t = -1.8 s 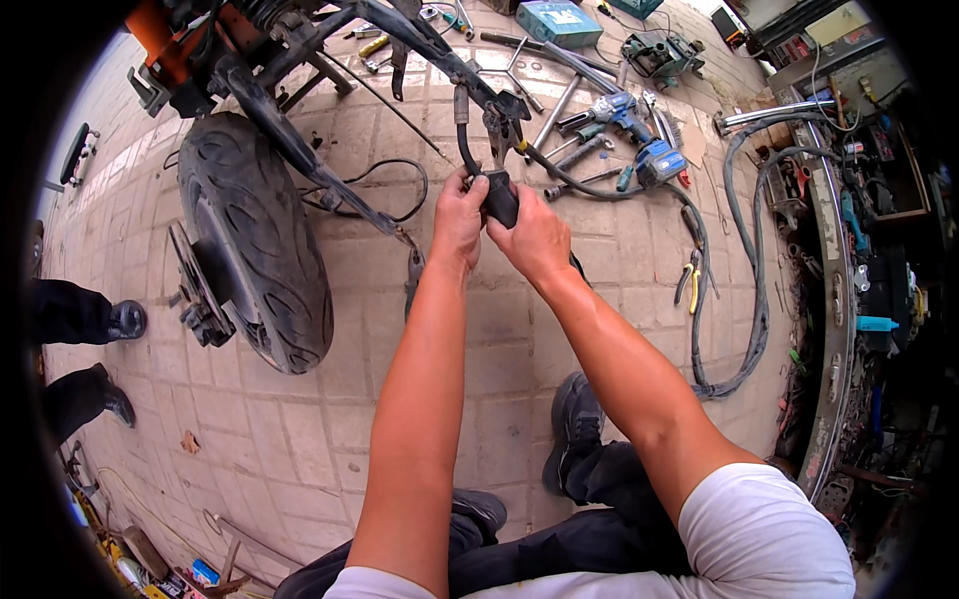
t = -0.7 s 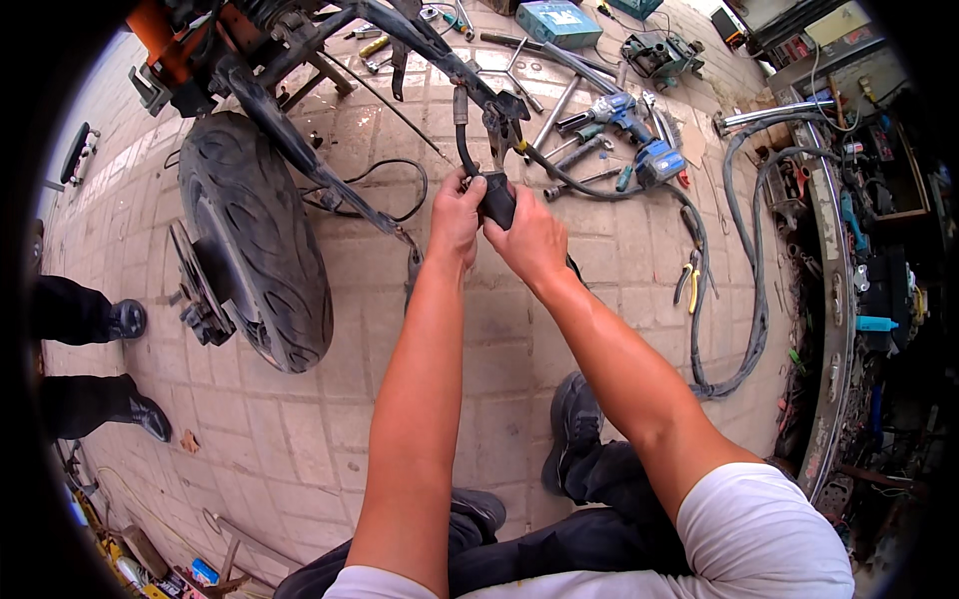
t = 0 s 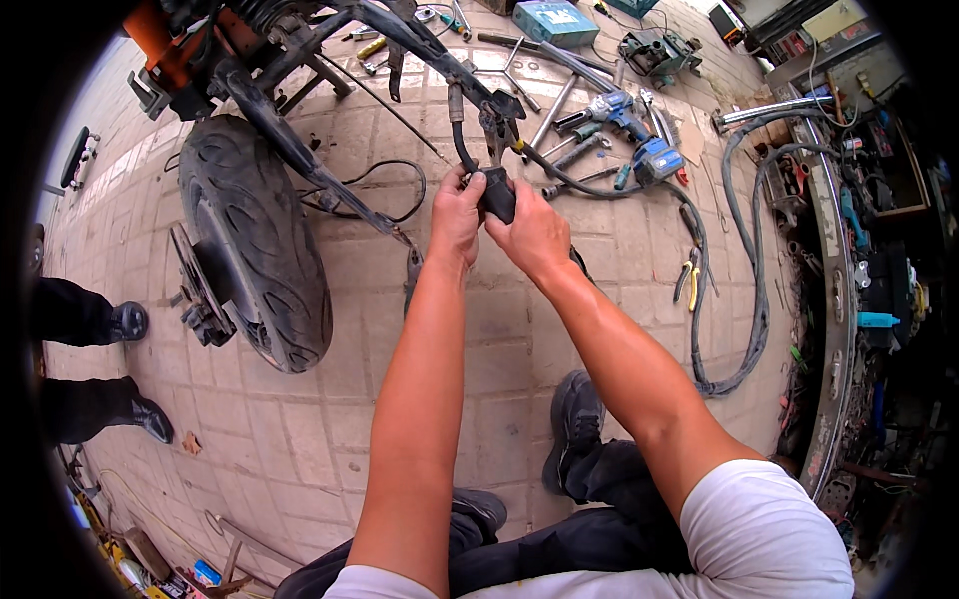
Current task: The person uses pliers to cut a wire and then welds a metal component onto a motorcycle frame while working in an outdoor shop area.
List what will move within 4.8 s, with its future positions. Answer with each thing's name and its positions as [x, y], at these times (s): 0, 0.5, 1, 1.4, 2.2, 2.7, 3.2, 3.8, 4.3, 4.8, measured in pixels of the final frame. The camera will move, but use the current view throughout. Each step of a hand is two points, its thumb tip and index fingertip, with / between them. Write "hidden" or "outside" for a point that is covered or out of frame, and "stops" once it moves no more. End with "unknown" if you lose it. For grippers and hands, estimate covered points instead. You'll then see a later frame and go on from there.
black welding torch: [496, 192] [490, 212] [683, 188] [678, 232] [613, 212] [696, 298] [649, 268] [592, 201] [562, 171] [543, 166]
left hand: [480, 173]/[480, 164] [481, 188]/[472, 178] [574, 230]/[577, 223] [441, 418]/[437, 395] [359, 439]/[342, 418] [477, 420]/[471, 392] [457, 462]/[452, 431] [445, 544]/[445, 499] [495, 171]/[494, 177] [503, 125]/[507, 114]
right hand: [490, 216]/[512, 186] [476, 234]/[499, 203] [664, 203]/[657, 204] [687, 210]/[674, 213] [611, 208]/[604, 206] [722, 276]/[705, 275] [655, 249]/[630, 280] [582, 169]/[587, 208] [549, 135]/[557, 188] [519, 133]/[536, 185]

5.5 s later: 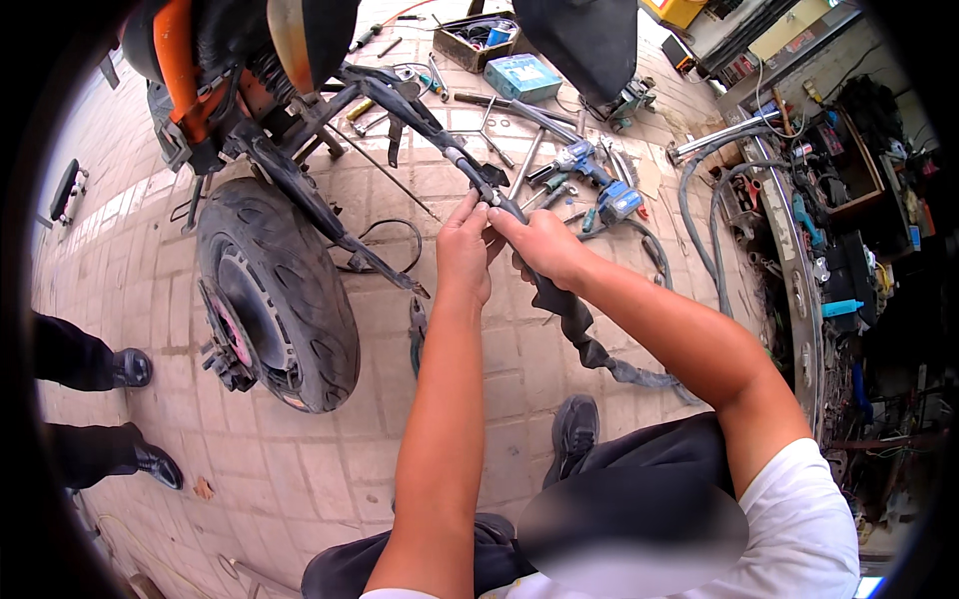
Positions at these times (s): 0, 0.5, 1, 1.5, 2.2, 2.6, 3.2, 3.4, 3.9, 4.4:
black welding torch: [518, 228] [511, 229] [512, 230] [481, 305] [464, 335] [483, 344] [489, 358] [491, 358] [503, 352] [527, 288]
yellow-handled cutting pliers: [657, 294] [657, 294] [657, 294] [657, 294] [647, 297] [644, 261] [606, 266] [608, 262] [605, 241] hidden
left hand: [480, 207]/[483, 189] [478, 212]/[480, 194] [478, 212]/[480, 194] [503, 287]/[497, 276] [477, 345]/[480, 322] [488, 371]/[505, 344] [488, 389]/[510, 359] [491, 387]/[512, 360] [507, 376]/[519, 350] [531, 248]/[539, 251]
right hand: [492, 212]/[511, 254] [490, 218]/[506, 256] [490, 224]/[503, 259] [585, 312]/[583, 298] [637, 309]/[650, 308] [644, 295]/[636, 288] [652, 272]/[643, 255] [658, 265]/[650, 253] [621, 273]/[623, 273] [555, 379]/[533, 367]

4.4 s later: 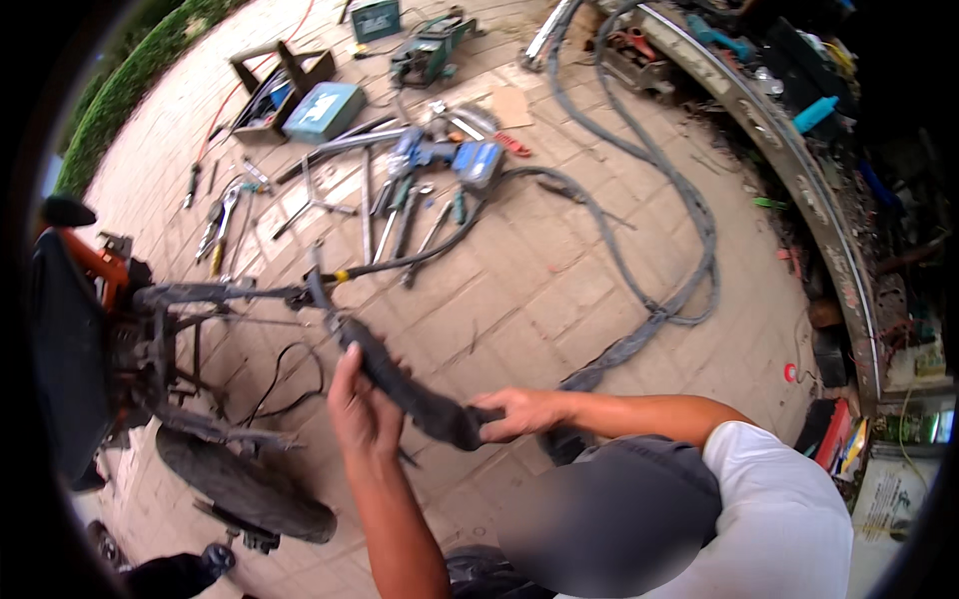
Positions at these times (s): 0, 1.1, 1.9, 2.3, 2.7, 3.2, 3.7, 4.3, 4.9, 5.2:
black welding torch: [387, 374] [637, 196] hidden hidden outside outside hidden hidden hidden hidden
yellow-handled cutting pliers: hidden [626, 249] hidden hidden hidden outside outside hidden hidden hidden
welding ground clamp with yellow-taped cable: [312, 291] [397, 342] hidden hidden outside [539, 47] stops
left hand: [349, 350]/[369, 335] [421, 339]/[428, 348] unknown
right hand: [479, 437]/[462, 424] [655, 327]/[630, 296] unknown

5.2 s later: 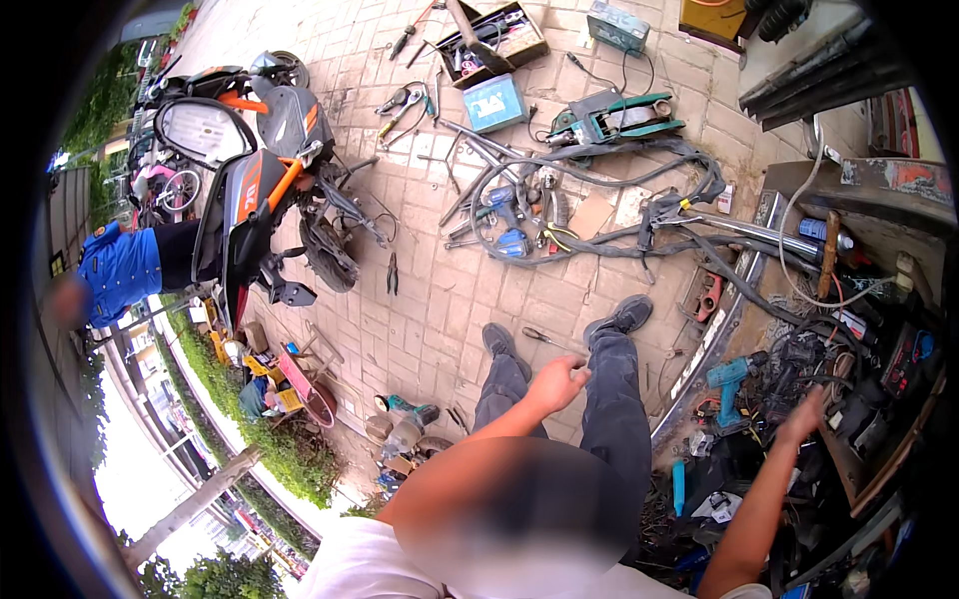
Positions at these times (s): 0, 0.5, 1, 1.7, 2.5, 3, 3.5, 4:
dark green-handled pliers: [393, 273] [393, 273] [393, 273] [393, 273] [393, 273] [393, 269] [406, 276] [505, 281]
left hand: [588, 374]/[583, 363] [495, 393]/[497, 386] [374, 371]/[382, 363] [323, 294]/[353, 275] [402, 290]/[401, 275] [400, 285]/[389, 274] [417, 281]/[419, 281] [419, 299]/[425, 293]
right hand: [814, 388]/[808, 389] [423, 377]/[429, 360] [368, 344]/[378, 328] [379, 269]/[374, 266] [397, 287]/[398, 273] [420, 285]/[427, 277] [413, 283]/[425, 280] [510, 282]/[513, 281]

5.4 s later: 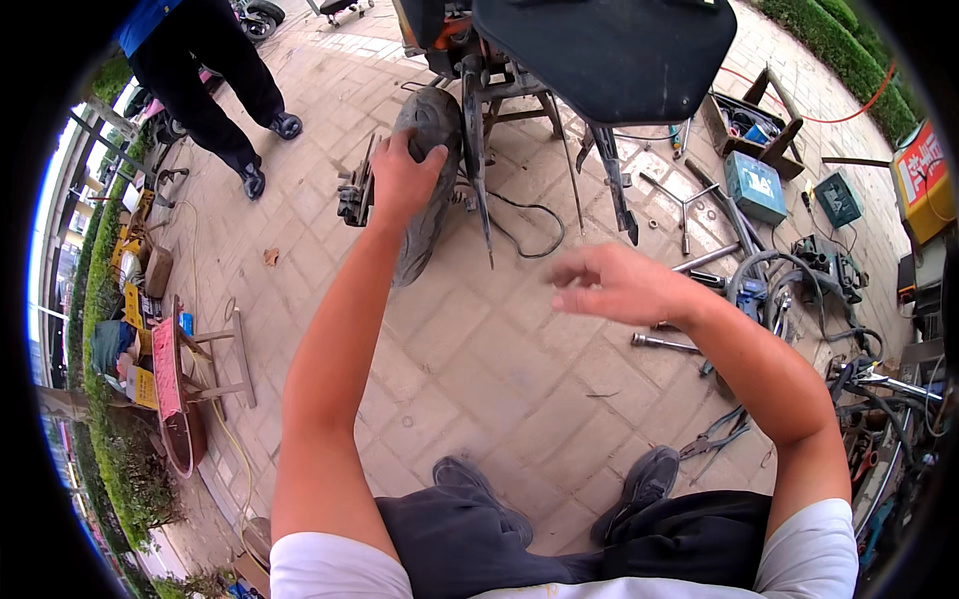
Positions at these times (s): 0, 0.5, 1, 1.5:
motorcycle rear wheel with brake disc: [420, 183] [417, 178] [422, 184] [364, 214]
left hand: [442, 150]/[409, 129] [449, 251]/[398, 202] [456, 266]/[413, 213] [322, 302]/[310, 274]
right hand: [559, 306]/[554, 279] [421, 91]/[440, 80] [426, 104]/[451, 98] [357, 195]/[357, 146]

